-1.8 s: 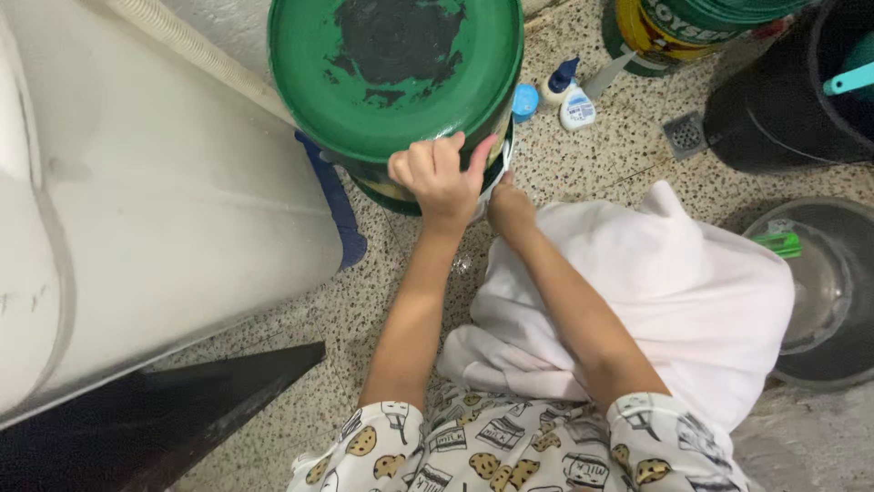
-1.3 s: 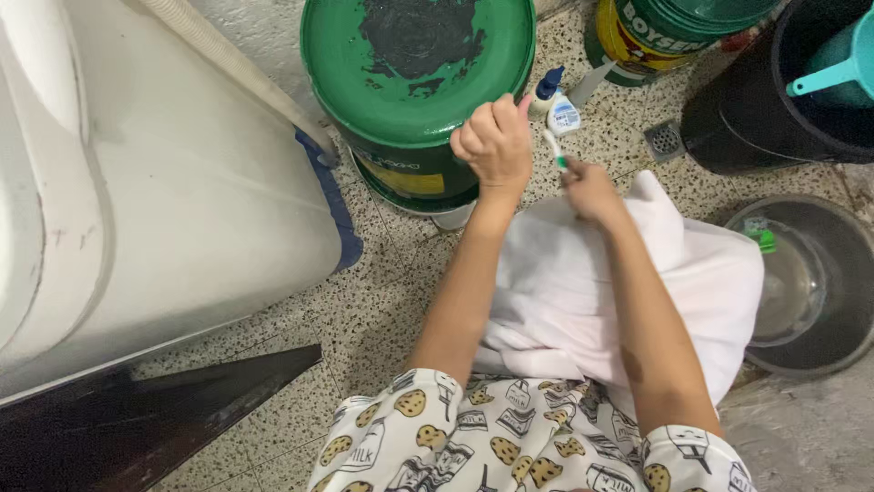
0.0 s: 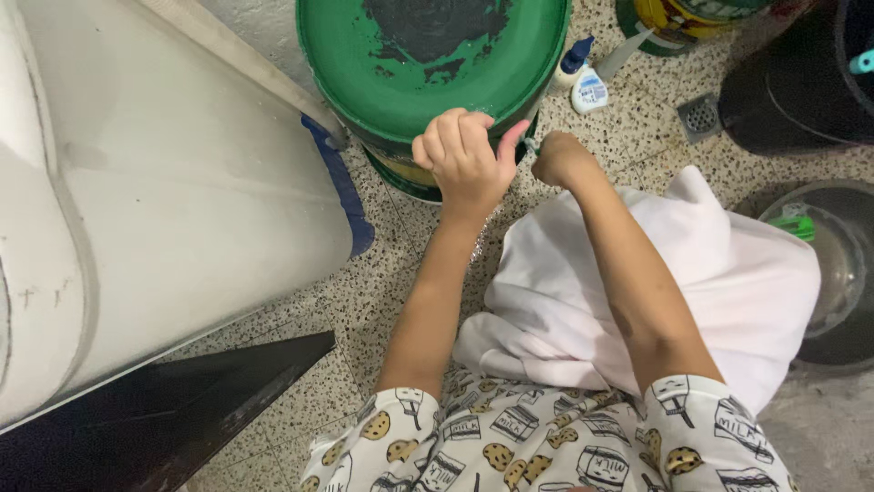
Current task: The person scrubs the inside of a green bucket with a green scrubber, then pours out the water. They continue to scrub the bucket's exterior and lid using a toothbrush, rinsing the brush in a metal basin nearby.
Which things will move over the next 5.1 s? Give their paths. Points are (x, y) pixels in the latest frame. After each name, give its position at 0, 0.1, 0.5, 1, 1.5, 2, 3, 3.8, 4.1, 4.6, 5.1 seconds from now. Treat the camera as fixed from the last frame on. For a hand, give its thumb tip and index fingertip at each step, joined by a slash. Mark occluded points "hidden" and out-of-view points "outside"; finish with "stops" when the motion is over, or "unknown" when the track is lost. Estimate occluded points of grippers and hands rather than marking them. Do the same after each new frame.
green bucket with black patched base: (432, 74) (435, 72) (435, 48) (427, 63) (441, 72) (414, 59) (419, 61) (500, 23) (548, 45) (541, 35) (482, 33)
green and white toothbrush: (533, 145) (536, 149) (540, 120) (542, 130) (543, 139) (533, 110) (551, 148) (765, 239) (756, 301) (728, 234) (713, 114)
left hand: (525, 117)/(486, 118) (524, 119)/(487, 118) (522, 122)/(486, 120) (532, 119)/(499, 121) (552, 117)/(532, 89) (496, 124)/(463, 112) (471, 126)/(441, 125) (581, 111)/(589, 80) (627, 116)/(642, 99) (630, 114)/(649, 99) (502, 92)/(500, 56)
right hand: (542, 170)/(554, 161) (551, 165)/(559, 160) (538, 144)/(541, 129) (509, 191)/(509, 170) (547, 160)/(546, 153) (546, 134)/(536, 118) (552, 165)/(549, 169) (752, 240)/(743, 238) (730, 292)/(724, 293) (717, 252)/(713, 243) (724, 146)/(714, 129)

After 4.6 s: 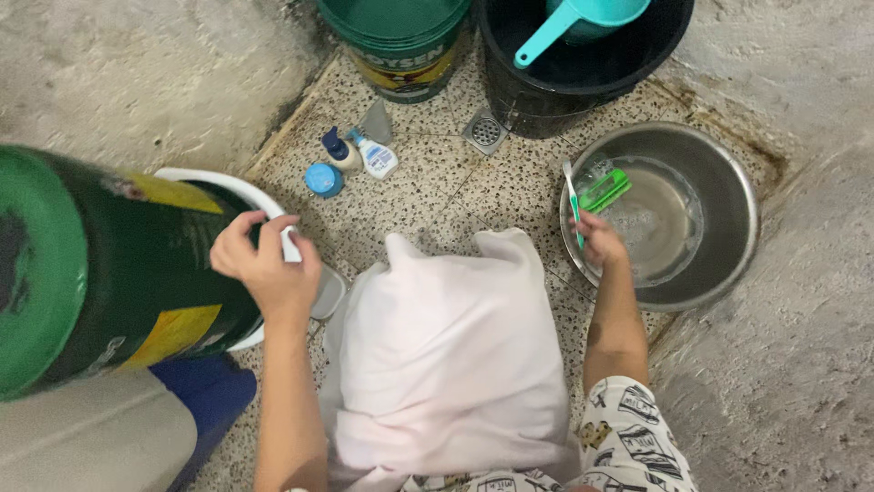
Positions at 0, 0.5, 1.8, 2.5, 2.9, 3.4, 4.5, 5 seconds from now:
green bucket with black patched base: (107, 271) (75, 285) (129, 248) (121, 244) (137, 237) (137, 246) (131, 243) (135, 254)
green and white toothbrush: (575, 208) (446, 149) (303, 236) (309, 248) (299, 231) (303, 241) (289, 197) (315, 278)
left hand: (295, 235)/(293, 223) (145, 298)/(99, 293) outside outside outside outside outside outside
right hand: (573, 228)/(569, 221) (469, 171)/(457, 158) (306, 252)/(309, 248) (315, 267)/(317, 259) (304, 253)/(305, 253) (310, 265)/(306, 249) (307, 213)/(298, 200) (314, 306)/(321, 292)

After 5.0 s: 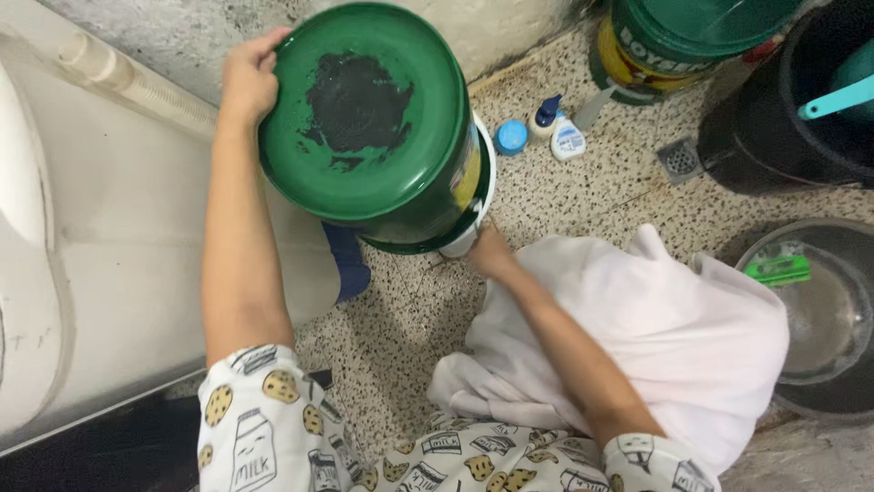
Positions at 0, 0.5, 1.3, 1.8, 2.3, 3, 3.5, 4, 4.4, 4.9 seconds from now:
green bucket with black patched base: (371, 128) (387, 118) (385, 134) (372, 126) (375, 122) (368, 122) (375, 128) (370, 129) (368, 117) (402, 118)
green and white toothbrush: (481, 221) (497, 179) (497, 179) (480, 197) (490, 194) (488, 161) (471, 212) (509, 178) (503, 162) (521, 157)
left hand: (271, 58)/(286, 31) (299, 33)/(317, 9) (314, 38)/(322, 25) (446, 61)/(439, 64) (475, 68)/(457, 32) (466, 80)/(450, 39) (474, 105)/(479, 75) (469, 124)/(468, 86) (450, 131)/(447, 103) (504, 137)/(491, 86)
right hand: (470, 247)/(478, 237) (492, 202)/(498, 197) (492, 206)/(502, 187) (461, 232)/(488, 205) (470, 228)/(492, 202) (493, 180)/(493, 166) (462, 243)/(478, 222) (488, 197)/(502, 198) (470, 195)/(494, 186) (508, 183)/(519, 172)

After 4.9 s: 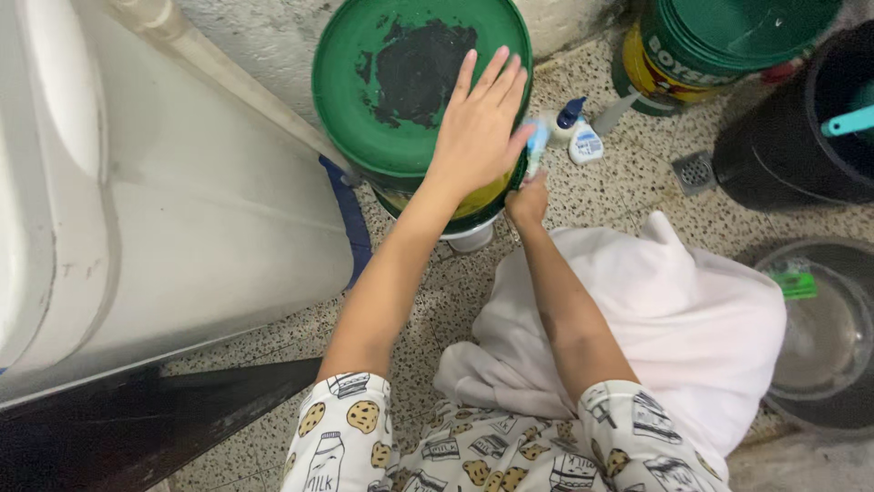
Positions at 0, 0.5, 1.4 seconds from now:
green and white toothbrush: (533, 161) (519, 165) (517, 195)
right hand: (517, 186)/(529, 176) (526, 197)/(524, 169) (519, 226)/(523, 203)

